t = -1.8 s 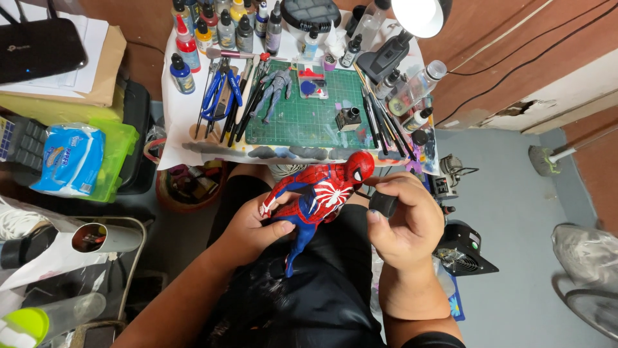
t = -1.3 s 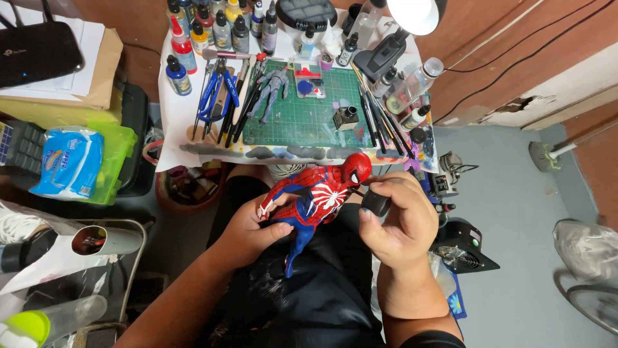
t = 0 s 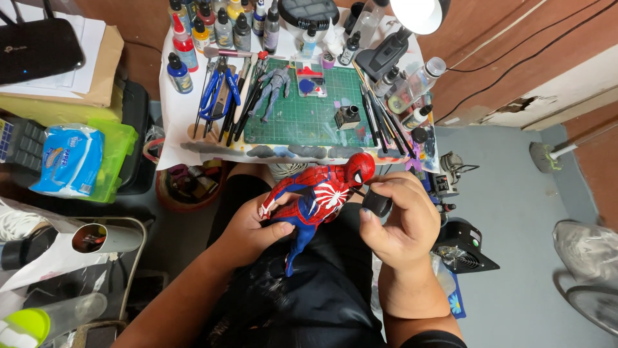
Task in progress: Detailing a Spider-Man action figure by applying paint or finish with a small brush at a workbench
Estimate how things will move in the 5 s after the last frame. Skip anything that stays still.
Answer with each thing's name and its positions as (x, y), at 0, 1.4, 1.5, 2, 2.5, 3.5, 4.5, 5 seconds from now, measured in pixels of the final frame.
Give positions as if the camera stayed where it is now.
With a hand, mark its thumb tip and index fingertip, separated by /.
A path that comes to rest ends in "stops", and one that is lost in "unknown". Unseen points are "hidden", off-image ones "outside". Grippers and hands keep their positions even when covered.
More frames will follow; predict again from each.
red and blue Spider-Man figure: (320, 200) (304, 186) (296, 179) (285, 157) (294, 172) (305, 176) (327, 196) (327, 196)
black bottle cap with brush: (376, 203) (414, 168) (393, 138) (360, 107) (362, 105) (421, 147) (380, 211) (378, 211)
left hand: (293, 223)/(299, 198) (284, 211)/(285, 185) (270, 205)/(269, 182) (271, 188)/(275, 174) (279, 198)/(286, 173) (295, 201)/(291, 173) (313, 226)/(310, 194) (313, 226)/(314, 201)
right hand: (362, 206)/(376, 189) (402, 172)/(413, 157) (388, 140)/(396, 128) (353, 110)/(356, 99) (358, 110)/(358, 99) (412, 152)/(418, 131) (368, 216)/(381, 194) (366, 214)/(379, 193)

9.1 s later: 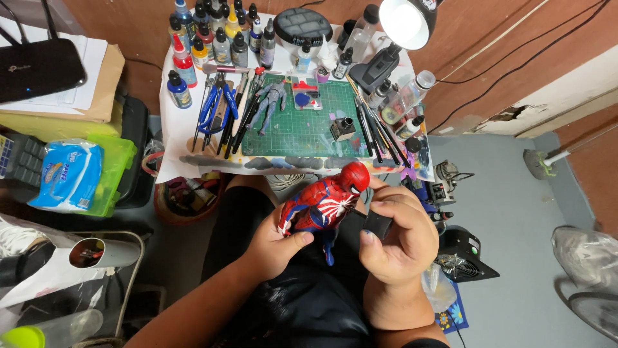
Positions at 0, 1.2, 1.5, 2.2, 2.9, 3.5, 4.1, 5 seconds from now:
left hand: (310, 233)/(308, 203) (312, 235)/(307, 204) (313, 234)/(308, 202) (312, 235)/(307, 203) (313, 236)/(307, 202) (313, 236)/(307, 201) (313, 236)/(308, 202) (315, 239)/(318, 211)

